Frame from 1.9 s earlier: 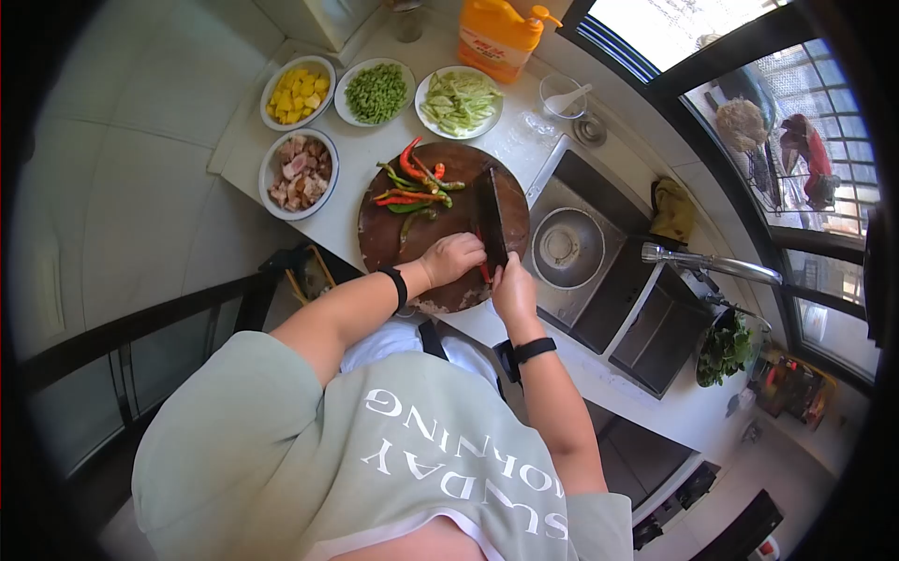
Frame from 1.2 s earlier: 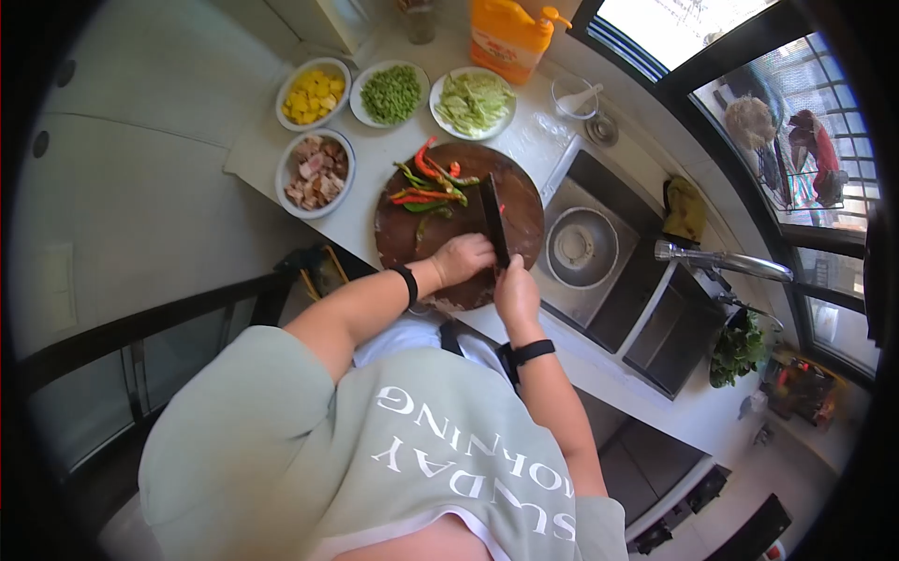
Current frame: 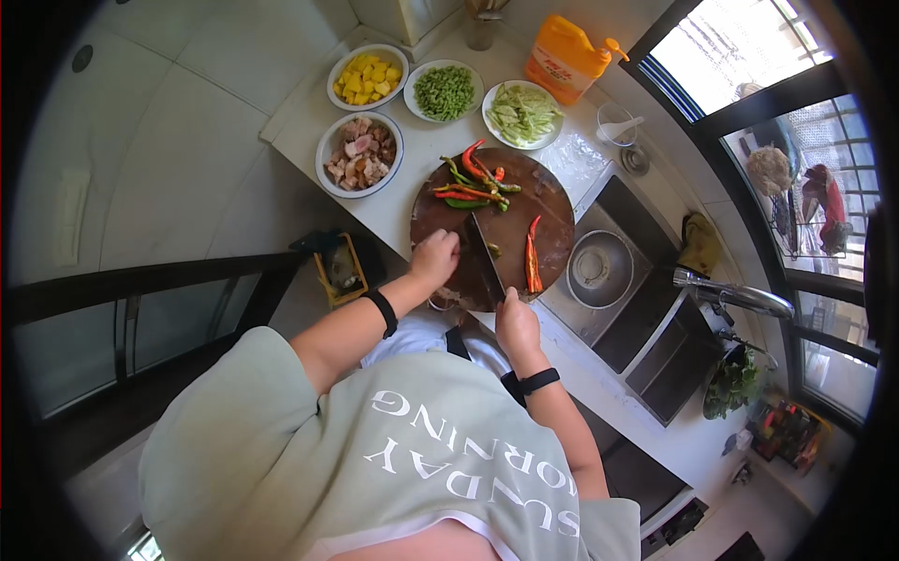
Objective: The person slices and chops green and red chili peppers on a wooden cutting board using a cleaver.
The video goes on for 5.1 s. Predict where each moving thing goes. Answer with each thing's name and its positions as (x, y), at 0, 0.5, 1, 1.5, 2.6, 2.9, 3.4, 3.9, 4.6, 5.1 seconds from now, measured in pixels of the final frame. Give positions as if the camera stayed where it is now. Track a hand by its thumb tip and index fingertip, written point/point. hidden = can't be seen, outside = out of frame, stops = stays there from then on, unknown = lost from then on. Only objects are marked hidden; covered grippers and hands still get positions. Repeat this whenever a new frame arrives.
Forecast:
dark steel cleaver: (485, 261) (565, 275) (525, 274) (519, 275) (514, 272) (495, 265) (486, 261) (501, 260) (580, 293) (585, 283)
long red chili pepper: (532, 258) (532, 258) (532, 258) (532, 258) (532, 258) (532, 258) (532, 258) (532, 258) (539, 274) (503, 246)
small green chili pepper: (493, 250) (503, 258) (509, 261) (507, 262) (516, 260) (518, 259) (518, 259) (518, 259) (528, 284) (511, 261)
thin curved green chili pepper: (464, 215) (464, 215) (464, 215) (464, 215) (474, 247) (475, 257) (474, 255) (472, 252) (491, 262) (503, 269)
thin orange-red chili pepper: (462, 189) (462, 189) (462, 189) (462, 189) (462, 189) (462, 189) (462, 189) (462, 189) (462, 189) (444, 187)
left hand: (455, 254)/(452, 250) (500, 256)/(507, 249) (501, 273)/(510, 270) (500, 271)/(506, 269) (465, 251)/(469, 246) (468, 270)/(479, 264) (464, 265)/(474, 259) (463, 260)/(470, 254) (522, 278)/(535, 270) (487, 220)/(485, 207)
right hand: (502, 305)/(509, 302) (562, 322)/(569, 316) (537, 322)/(544, 322) (533, 323)/(540, 317) (528, 318)/(534, 310) (519, 312)/(524, 306) (513, 308)/(519, 298) (525, 311)/(529, 298) (574, 337)/(579, 333) (580, 329)/(585, 322)

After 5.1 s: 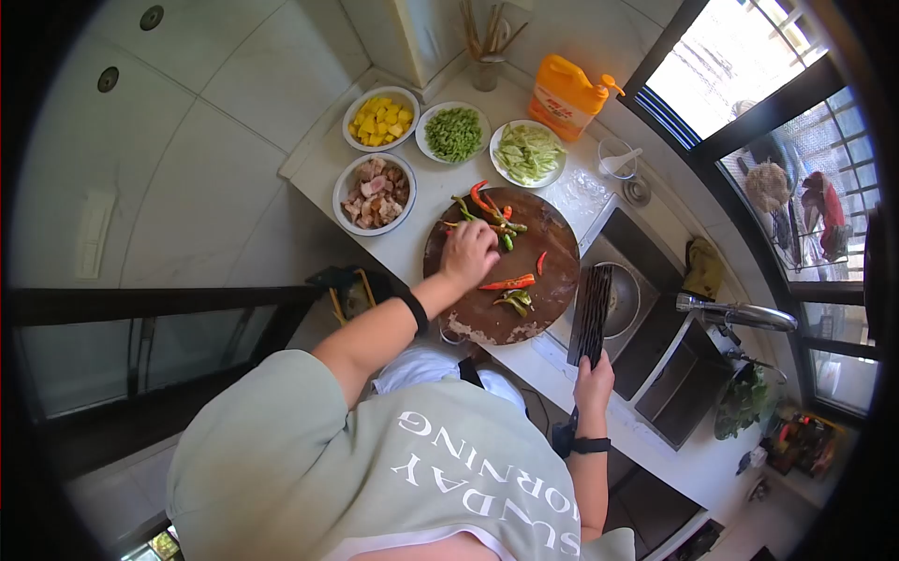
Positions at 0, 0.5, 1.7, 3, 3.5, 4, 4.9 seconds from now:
dark steel cleaver: (590, 314) (506, 320) (479, 290) (580, 305) (553, 279) (542, 276) (539, 288)
long red chili pepper: (508, 283) (508, 283) (508, 283) (538, 281) (532, 280) (523, 288) hidden
small green chili pepper: (517, 297) (517, 297) (517, 297) (537, 291) (536, 296) hidden hidden
thin orange-red chili pepper: (455, 226) (477, 263) hidden (534, 285) hidden hidden hidden
left hand: (496, 257)/(493, 245) (468, 263)/(471, 259) (467, 305)/(473, 300) (529, 304)/(544, 275) (533, 306)/(531, 289) (523, 302)/(523, 291) (528, 302)/(531, 296)
right hand: (586, 358)/(591, 351) (531, 360)/(536, 357) (499, 329)/(507, 323) (576, 345)/(581, 341) (553, 323)/(559, 320) (547, 322)/(554, 319) (555, 338)/(558, 333)

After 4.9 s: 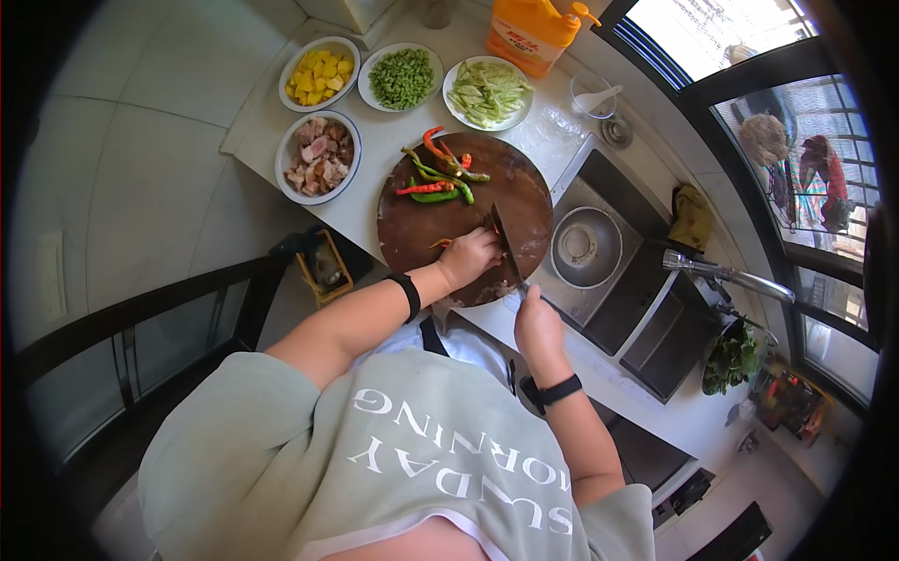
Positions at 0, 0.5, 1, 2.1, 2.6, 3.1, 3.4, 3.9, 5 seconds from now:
dark steel cleaver: (507, 245) (509, 250) (505, 243) (493, 238) (492, 235) (494, 249) (498, 236) (502, 238) (493, 249)
right hand: (527, 301)/(531, 294) (532, 312)/(535, 301) (526, 298)/(529, 292) (516, 289)/(521, 286) (513, 287)/(519, 285) (521, 306)/(524, 299) (516, 287)/(522, 283) (515, 287)/(523, 284) (516, 304)/(522, 300)

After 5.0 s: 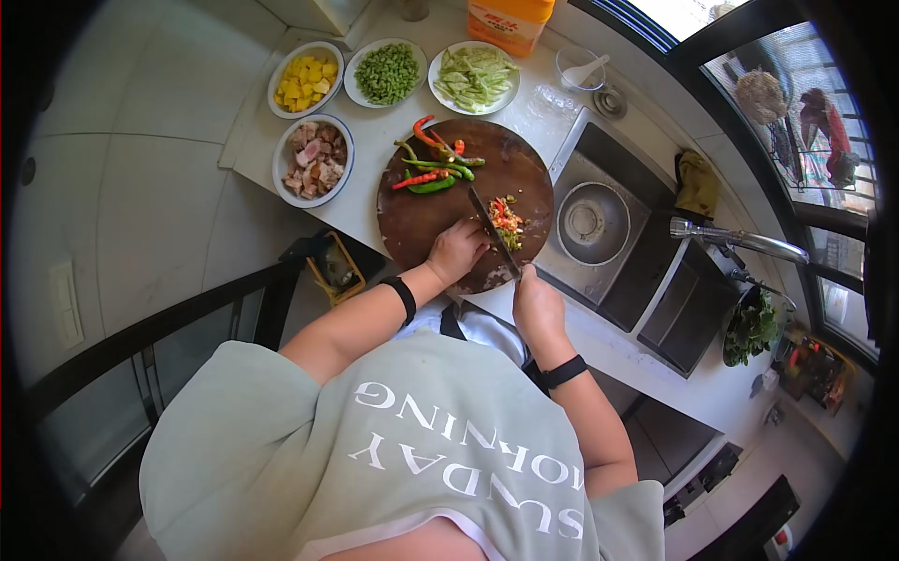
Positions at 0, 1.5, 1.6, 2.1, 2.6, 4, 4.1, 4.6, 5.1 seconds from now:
dark steel cleaver: (493, 231) (479, 230) (481, 222) (503, 222) (486, 233) (470, 246) (475, 241) (464, 250) (454, 268)
left hand: (484, 245)/(484, 240) (466, 254)/(467, 251) (465, 253)/(467, 251) (483, 257)/(486, 250) (464, 245)/(458, 239) (462, 260)/(463, 257) (461, 259)/(462, 255) (453, 269)/(452, 265) (386, 224)/(383, 216)
right hand: (522, 285)/(528, 281) (507, 276)/(513, 276) (506, 270)/(513, 268) (521, 274)/(529, 272) (511, 282)/(518, 277) (500, 287)/(507, 276) (502, 284)/(508, 273) (494, 297)/(501, 291) (495, 302)/(501, 294)

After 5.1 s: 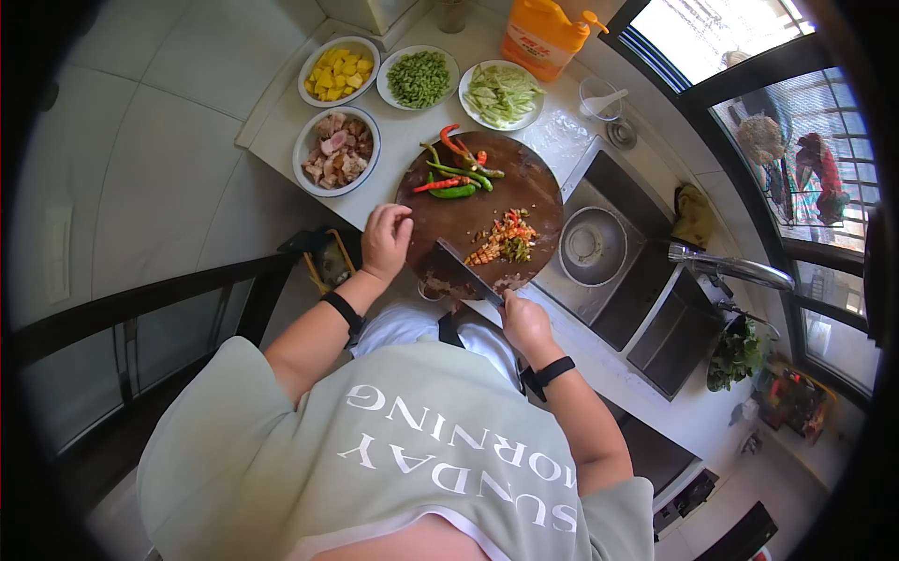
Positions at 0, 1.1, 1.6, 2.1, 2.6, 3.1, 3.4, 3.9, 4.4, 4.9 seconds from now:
dark steel cleaver: (465, 272) (511, 243) (521, 231) (551, 211) (527, 220) (512, 243) (492, 240) (513, 223) (520, 231) (471, 246)
wrinkled red chili pepper: (441, 184) (441, 184) (441, 184) (441, 184) (447, 188) (453, 191) (458, 233) (470, 229) (448, 167) (450, 168)
thick green chili pepper: (452, 192) (452, 192) (452, 192) (452, 192) (452, 192) (458, 209) (454, 249) (455, 241) (455, 241) (461, 247)
left hand: (408, 220)/(406, 212) (473, 193)/(482, 170) (484, 181)/(481, 138) (422, 163)/(425, 161) (453, 197)/(457, 187) (448, 210)/(457, 199) (448, 254)/(455, 247) (452, 226)/(454, 218) (438, 190)/(443, 182) (454, 257)/(462, 251)
right hand: (501, 308)/(508, 302) (542, 264)/(548, 261) (555, 249)/(560, 247) (574, 254)/(579, 250) (546, 267)/(550, 262) (536, 286)/(540, 282) (518, 285)/(521, 281) (530, 270)/(533, 268) (537, 278)/(541, 274) (510, 285)/(512, 274)

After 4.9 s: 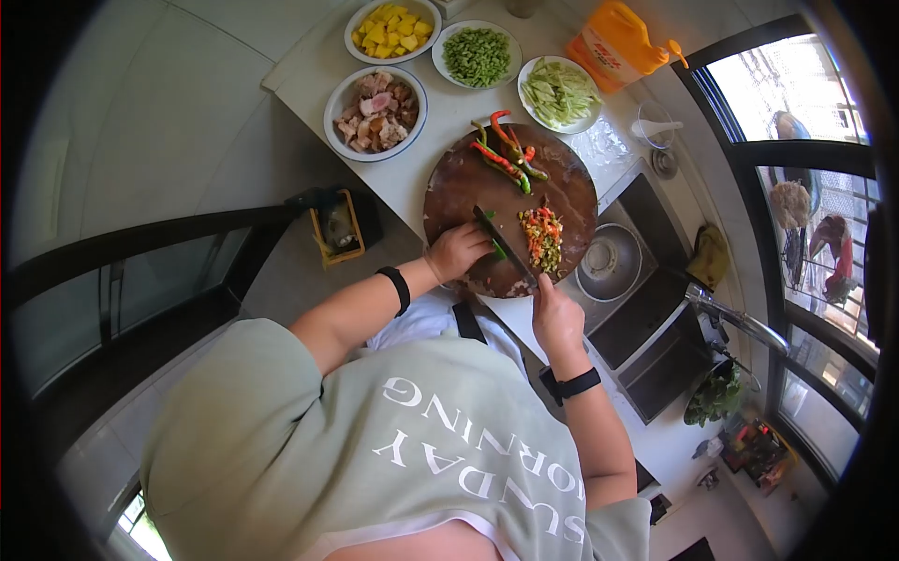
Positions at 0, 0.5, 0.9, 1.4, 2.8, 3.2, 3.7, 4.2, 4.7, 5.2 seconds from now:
dark steel cleaver: (504, 245) (492, 232) (501, 232) (498, 228) (529, 239) (532, 234) (521, 234) (514, 233) stops
thick green chili pepper: (494, 244) (495, 234) (493, 244) hidden (516, 244) (516, 243) (507, 254) (508, 249) (513, 246) hidden
left hand: (483, 252)/(493, 248) (483, 252)/(494, 246) (484, 252)/(495, 246) (482, 251)/(491, 247) (503, 255)/(503, 249) (507, 254)/(507, 247) (494, 263)/(496, 251) (495, 254)/(497, 250) (504, 248)/(504, 244) (507, 250)/(508, 246)
right hand: (536, 294)/(540, 282) (517, 277)/(523, 271) (529, 280)/(535, 273) (520, 277)/(529, 263) (540, 292)/(546, 287) (544, 285)/(548, 282) (531, 284)/(538, 285) (528, 282)/(535, 281) (534, 276)/(541, 270) (531, 280)/(539, 270)

